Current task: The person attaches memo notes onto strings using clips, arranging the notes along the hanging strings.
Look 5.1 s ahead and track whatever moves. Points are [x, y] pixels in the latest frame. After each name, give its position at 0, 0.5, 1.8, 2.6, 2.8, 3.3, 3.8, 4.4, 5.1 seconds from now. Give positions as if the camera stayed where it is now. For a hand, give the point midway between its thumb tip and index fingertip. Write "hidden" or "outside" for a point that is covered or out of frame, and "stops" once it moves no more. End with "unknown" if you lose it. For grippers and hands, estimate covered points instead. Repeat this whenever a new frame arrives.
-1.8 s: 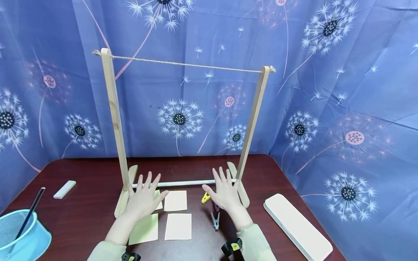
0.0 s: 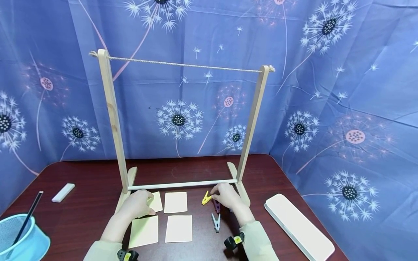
yellow sticky note: [155, 203] [155, 203] [155, 201] [155, 197] [156, 196] [157, 199] [157, 200] [159, 200] [172, 173]
yellow clothespin: [206, 198] [204, 198] [202, 197] [204, 186] [205, 185] [206, 182] [213, 179] [224, 164] [232, 136]
left hand: [156, 206] [155, 207] [150, 209] [151, 204] [155, 204] [154, 210] [152, 209] [155, 206] [172, 169]
right hand: [213, 195] [210, 198] [208, 197] [210, 185] [210, 184] [211, 181] [218, 176] [226, 160] [235, 133]

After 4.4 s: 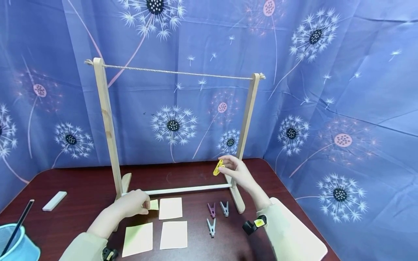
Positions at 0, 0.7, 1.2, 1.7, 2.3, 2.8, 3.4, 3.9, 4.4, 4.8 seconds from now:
yellow sticky note: [153, 205] [166, 177] [194, 146] [216, 115] [225, 105] [229, 100] [230, 99] [230, 96] [229, 92] [230, 92]
yellow clothespin: [218, 167] [225, 139] [235, 103] [242, 67] [240, 70] [236, 75] [234, 80] [233, 78] [235, 75] [236, 75]
left hand: [150, 211] [166, 173] [192, 141] [212, 109] [219, 101] [222, 98] [223, 95] [224, 94] [218, 100] [205, 121]
right hand: [221, 164] [229, 137] [239, 99] [248, 62] [245, 62] [239, 68] [237, 72] [236, 72] [238, 66] [248, 71]

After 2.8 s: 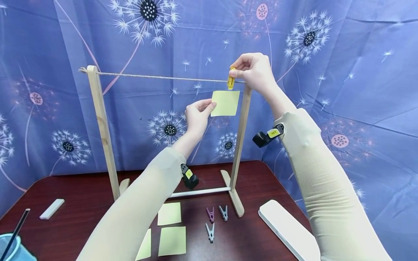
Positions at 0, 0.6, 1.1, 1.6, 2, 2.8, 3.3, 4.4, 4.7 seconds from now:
left hand: [217, 101] [218, 98] [219, 97] [213, 104] [201, 125] [181, 169] [174, 192] [172, 211] [172, 212]
right hand: [232, 71] [230, 76] [230, 75] [232, 70] [241, 75] [230, 144] [225, 174] [227, 208] [225, 209]

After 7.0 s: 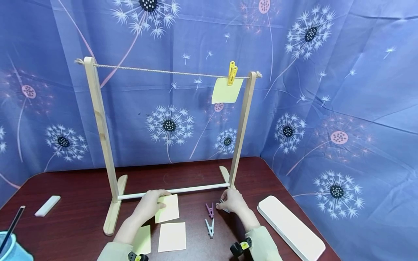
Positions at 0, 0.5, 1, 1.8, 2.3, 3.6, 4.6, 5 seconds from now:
yellow sticky note: [168, 208] [170, 201] [172, 186] [184, 142] [185, 118] [197, 93] stops
gray clothespin: [221, 204] [222, 191] [220, 166] [216, 113] [214, 80] [202, 72] stops
left hand: [170, 200] [173, 195] [174, 182] [180, 141] [181, 116] [192, 92] stops
right hand: [221, 205] [221, 192] [221, 167] [217, 113] [216, 75] [205, 64] stops

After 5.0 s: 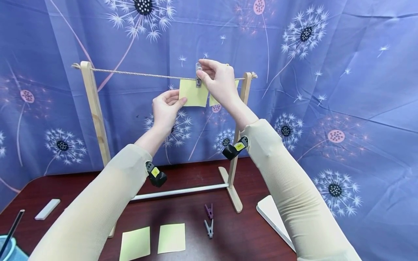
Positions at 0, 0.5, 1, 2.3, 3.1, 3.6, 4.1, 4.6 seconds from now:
left hand: [187, 94] [184, 100] [176, 118] [152, 201] [142, 224] [143, 233] [143, 234] [145, 229]
right hand: [200, 66] [203, 67] [209, 83] [210, 165] [210, 200] [209, 207] stops

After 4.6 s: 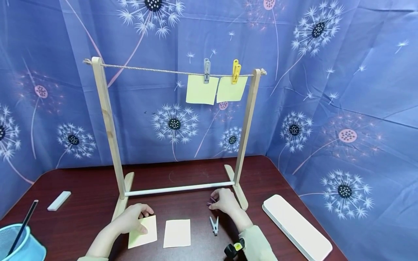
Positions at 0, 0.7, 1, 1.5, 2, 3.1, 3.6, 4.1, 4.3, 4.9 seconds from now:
yellow sticky note: [142, 231] [142, 230] [142, 229] [142, 229] [143, 226] [141, 223] [145, 200] [151, 169] [154, 160] [159, 128]
purple clothespin: [212, 202] [212, 201] [212, 202] [213, 201] [212, 201] [210, 193] [205, 174] [200, 144] [194, 132] [184, 97]
left hand: [151, 224] [145, 224] [145, 224] [145, 225] [147, 219] [146, 217] [148, 197] [153, 166] [156, 157] [158, 125]
right hand: [213, 204] [211, 204] [211, 204] [212, 203] [211, 203] [209, 195] [206, 174] [201, 146] [196, 132] [186, 96]

